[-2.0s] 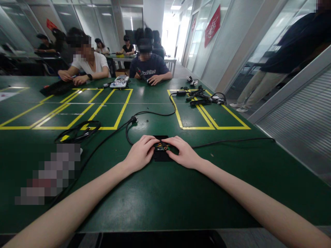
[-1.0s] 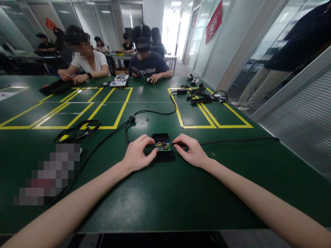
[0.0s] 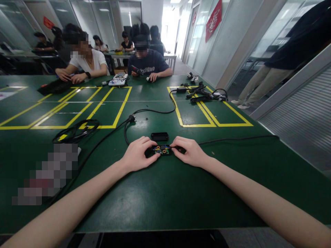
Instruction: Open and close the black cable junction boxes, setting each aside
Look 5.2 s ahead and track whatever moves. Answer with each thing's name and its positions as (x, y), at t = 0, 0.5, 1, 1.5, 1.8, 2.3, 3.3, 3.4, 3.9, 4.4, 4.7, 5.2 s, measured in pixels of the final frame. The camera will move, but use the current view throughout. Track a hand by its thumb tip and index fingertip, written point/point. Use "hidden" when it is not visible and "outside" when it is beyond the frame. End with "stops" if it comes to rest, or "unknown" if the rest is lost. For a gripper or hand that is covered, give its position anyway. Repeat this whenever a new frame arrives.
black junction box lid: (160, 136) (160, 136) (160, 136) (163, 140) (162, 141) (162, 141) (162, 149) stops
left hand: (158, 154)/(157, 148) (159, 155)/(157, 147) (161, 157)/(157, 141) (159, 157)/(157, 147) (159, 157)/(157, 147) (159, 157)/(157, 147) (159, 157)/(157, 149) (160, 156)/(157, 151) (162, 155)/(162, 146) (163, 155)/(161, 145) (162, 152)/(158, 146) (162, 154)/(157, 149)
right hand: (173, 149)/(172, 152) (170, 154)/(170, 155) (171, 143)/(167, 138) (172, 143)/(168, 141) (171, 144)/(167, 137) (170, 144)/(167, 138) (170, 154)/(168, 153) (169, 157)/(163, 150) (165, 154)/(161, 147) (166, 154)/(161, 146) (170, 151)/(160, 146) (167, 155)/(159, 145)

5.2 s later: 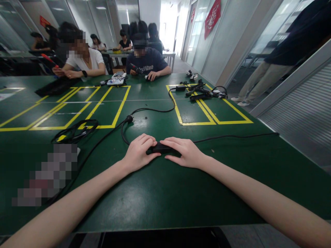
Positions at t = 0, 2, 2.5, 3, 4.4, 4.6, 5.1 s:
circuit board with black power cord: hidden hidden hidden (233, 120) hidden (188, 131) (166, 155)
black junction box lid: (161, 146) (236, 112) (230, 116) (235, 114) hidden hidden hidden
black junction box base: (162, 152) (235, 116) (229, 120) (229, 123) hidden (180, 135) (161, 168)
left hand: (161, 153)/(156, 148) (154, 148)/(159, 137) (154, 147)/(159, 134) (155, 148)/(160, 141) (157, 152)/(161, 151) (158, 152)/(162, 149) (163, 162)/(159, 155)
right hand: (166, 154)/(158, 144) (230, 116)/(236, 109) (226, 120)/(233, 114) (239, 118)/(242, 117) unknown

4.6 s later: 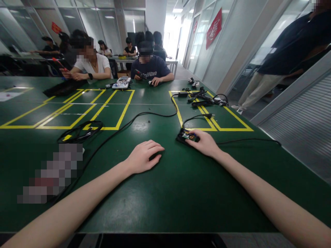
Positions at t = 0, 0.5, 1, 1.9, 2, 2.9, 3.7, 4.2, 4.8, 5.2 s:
circuit board with black power cord: (190, 136) (168, 159) (168, 156) hidden hidden (162, 148) (162, 160) stops
black junction box lid: hidden hidden (165, 148) (165, 141) (165, 141) (165, 141) (165, 141) (165, 141) (165, 141) (163, 149)
black junction box base: (183, 139) (165, 171) (165, 171) (165, 171) (165, 171) (165, 171) (163, 163) (163, 160) stops
left hand: (161, 155)/(165, 152) (166, 166)/(161, 159) (165, 163)/(161, 150) (158, 153)/(155, 156) (157, 152)/(155, 154) (157, 149)/(155, 148) (157, 166)/(154, 158) (156, 159)/(154, 155) (153, 153)/(158, 150) (153, 154)/(162, 143)
right hand: (186, 140)/(187, 136) (168, 164)/(165, 157) (169, 162)/(163, 152) (166, 178)/(154, 163) (166, 177)/(154, 162) (166, 165)/(162, 153) (171, 160)/(167, 158) (173, 158)/(172, 160) (171, 146)/(166, 139) (173, 152)/(161, 149)

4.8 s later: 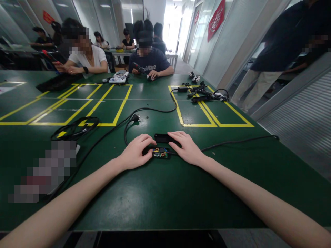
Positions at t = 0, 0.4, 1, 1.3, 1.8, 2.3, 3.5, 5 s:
black junction box lid: (163, 138) (161, 146) (159, 152) (159, 152) (161, 153) (163, 152) stops
black junction box base: (161, 157) (161, 158) (159, 158) (160, 157) (161, 158) (163, 157) (164, 158) (163, 147)
left hand: (151, 150)/(156, 147) (151, 151)/(160, 140) (155, 157)/(161, 152) (155, 158)/(159, 153) (156, 159)/(163, 152) (159, 160)/(166, 150) (163, 160)/(161, 153) (160, 155)/(160, 158)
right hand: (169, 142)/(165, 135) (171, 149)/(159, 146) (167, 160)/(161, 160) (166, 160)/(159, 155) (165, 160)/(161, 152) (168, 158)/(164, 152) (165, 160)/(164, 152) (170, 165)/(160, 162)

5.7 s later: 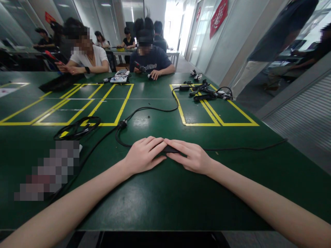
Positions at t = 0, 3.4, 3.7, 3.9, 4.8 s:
circuit board with black power cord: hidden hidden (221, 123) (177, 147) (166, 158)
black junction box lid: (168, 148) hidden hidden hidden (162, 139)
black junction box base: (168, 153) hidden (213, 125) (176, 155) (164, 162)
left hand: (165, 153)/(167, 146) (161, 156)/(164, 154) (162, 156)/(164, 154) (165, 158)/(165, 150) (164, 165)/(165, 151)

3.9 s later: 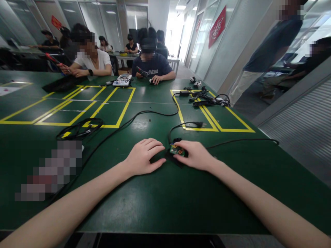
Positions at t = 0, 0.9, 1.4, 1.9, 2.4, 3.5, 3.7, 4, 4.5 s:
circuit board with black power cord: (177, 150) (166, 160) (163, 157) (162, 156) (163, 154) (164, 151) (164, 152) (165, 159) (164, 160)
black junction box base: (175, 158) (164, 165) stops
left hand: (165, 161)/(165, 152) (165, 167)/(166, 154) (164, 160)/(166, 154) (159, 153)/(163, 153) (154, 148)/(159, 150) (149, 153)/(155, 152) (148, 153)/(156, 151) (153, 163)/(156, 158) (155, 168)/(156, 158)
right hand: (177, 154)/(175, 147) (168, 164)/(162, 159) (170, 160)/(160, 156) (168, 159)/(168, 161) (168, 156)/(164, 153) (175, 155)/(169, 149) (178, 153)/(174, 153) (179, 158)/(177, 158) (177, 160)/(176, 160)

